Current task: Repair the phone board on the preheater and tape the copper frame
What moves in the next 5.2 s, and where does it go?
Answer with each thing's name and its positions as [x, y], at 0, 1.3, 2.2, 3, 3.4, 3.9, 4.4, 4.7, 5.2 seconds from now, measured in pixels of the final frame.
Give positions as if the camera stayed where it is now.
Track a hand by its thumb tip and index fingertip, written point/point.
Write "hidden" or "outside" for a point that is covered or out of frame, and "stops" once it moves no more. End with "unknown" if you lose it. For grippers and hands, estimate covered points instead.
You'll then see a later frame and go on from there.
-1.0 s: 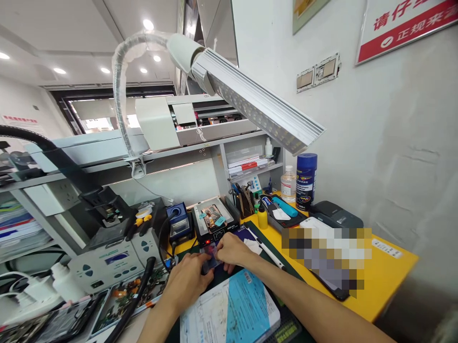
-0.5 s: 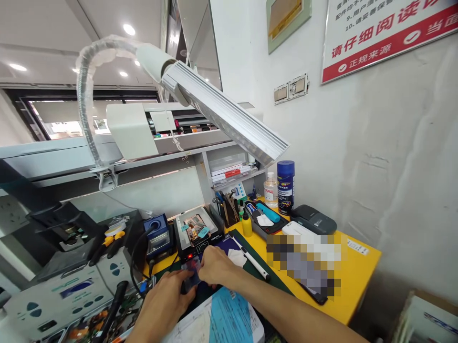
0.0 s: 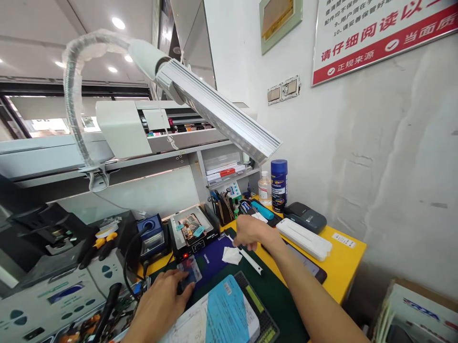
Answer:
left hand: [189, 282]/[187, 273] [188, 282]/[186, 273] [189, 282]/[186, 273] [189, 281]/[187, 272] [189, 281]/[186, 272] [188, 282]/[185, 271] [184, 277]/[184, 272] [180, 278]/[184, 274] [178, 284]/[180, 278]
right hand: [233, 246]/[241, 246] [228, 260]/[228, 251] [328, 282]/[310, 271] [328, 293]/[310, 280] [332, 291]/[313, 277] [337, 281]/[319, 266] [198, 270]/[211, 275] [198, 266]/[212, 265] [201, 266]/[213, 267]

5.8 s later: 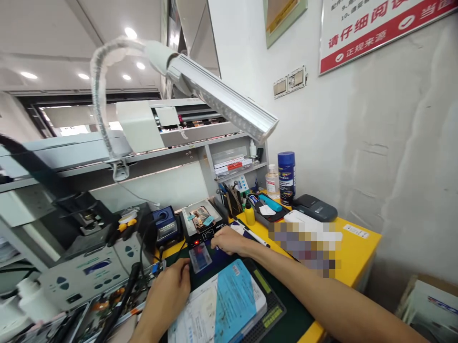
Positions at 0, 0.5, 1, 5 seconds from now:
left hand: [186, 264]/[192, 263] [185, 267]/[192, 267] [186, 271]/[192, 271] [188, 272]/[191, 273]
right hand: [212, 247]/[221, 243] [209, 246]/[218, 245] [206, 248]/[214, 253] unknown

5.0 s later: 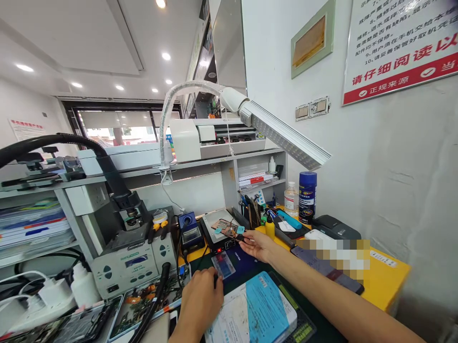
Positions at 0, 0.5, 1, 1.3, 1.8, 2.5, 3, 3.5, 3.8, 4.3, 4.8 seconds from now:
left hand: [218, 277]/[218, 279] [218, 277]/[218, 278] [208, 247]/[207, 242] [211, 241]/[207, 236] [211, 239]/[208, 235] [211, 250]/[212, 236] [211, 251]/[212, 237] stops

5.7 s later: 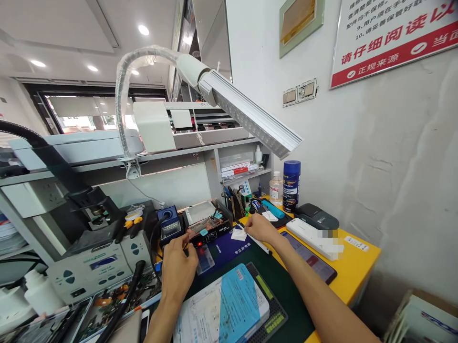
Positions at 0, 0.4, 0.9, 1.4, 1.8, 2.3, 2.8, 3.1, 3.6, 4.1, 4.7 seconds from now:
left hand: [190, 244]/[189, 234] [184, 239]/[183, 246] [181, 245]/[179, 251] [181, 245]/[179, 252] [179, 243]/[178, 247] [180, 243]/[178, 247] [181, 244]/[179, 247] stops
right hand: [248, 229]/[246, 232] [246, 224]/[246, 229] [240, 212]/[243, 222] [251, 198]/[252, 212] [255, 199]/[255, 202] [251, 197]/[253, 210] [250, 197]/[251, 209] [250, 198]/[250, 209] [250, 198]/[249, 209] [257, 195]/[255, 206] [258, 195]/[256, 207]

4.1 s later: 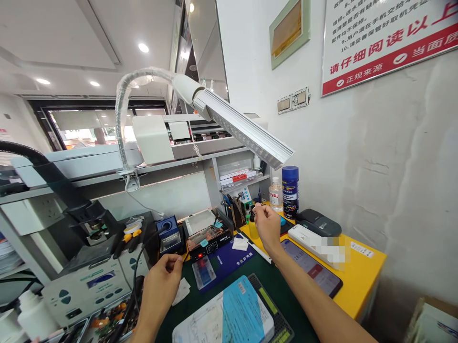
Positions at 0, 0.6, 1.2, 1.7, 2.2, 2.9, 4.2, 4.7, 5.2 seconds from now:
small white wipe: [182, 291] [182, 291] [182, 291] [182, 291] [183, 283] [182, 278] [189, 260] [201, 265] [203, 262]
left hand: [182, 257]/[181, 261] [182, 257]/[182, 262] [175, 286]/[180, 287] [175, 289]/[178, 294] [177, 283]/[178, 288] [178, 277]/[180, 280] [188, 253]/[192, 259] [206, 252]/[208, 263] [208, 256]/[206, 266]
right hand: [256, 203]/[255, 214] [257, 203]/[256, 215] [253, 204]/[253, 217] [251, 205]/[252, 219] [250, 206]/[251, 219] [250, 206]/[250, 219] [237, 213]/[238, 226] [207, 255]/[207, 257] [209, 262]/[206, 262]

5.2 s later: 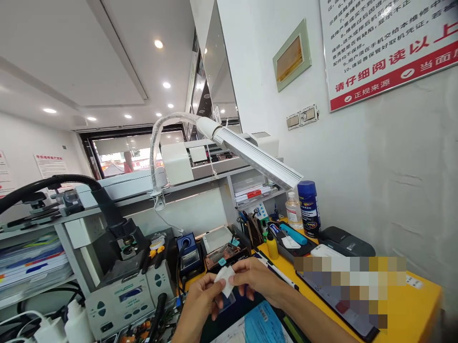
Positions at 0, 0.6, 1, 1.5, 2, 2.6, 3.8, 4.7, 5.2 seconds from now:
small white wipe: [225, 279] [225, 275] [224, 275] [227, 280] [223, 287] [242, 255] [245, 256] [228, 263] [234, 264]
teal tape piece: [222, 262] [222, 262] [222, 262] [222, 262] [222, 262] [223, 261] [221, 251] [221, 271] [224, 273]
left hand: [227, 276]/[225, 286] [228, 278]/[224, 284] [221, 280]/[221, 277] [222, 283]/[220, 281] [220, 286]/[219, 287] [225, 266]/[223, 262] [221, 253]/[219, 252] [226, 271]/[223, 270] [229, 273]/[225, 274]
right hand: [228, 281]/[226, 282] [227, 277]/[230, 278] [227, 280]/[226, 279] [225, 293]/[217, 282] [225, 297]/[228, 304] [242, 253]/[242, 264] [241, 252]/[239, 257] [233, 263]/[233, 264] [235, 261]/[234, 269]

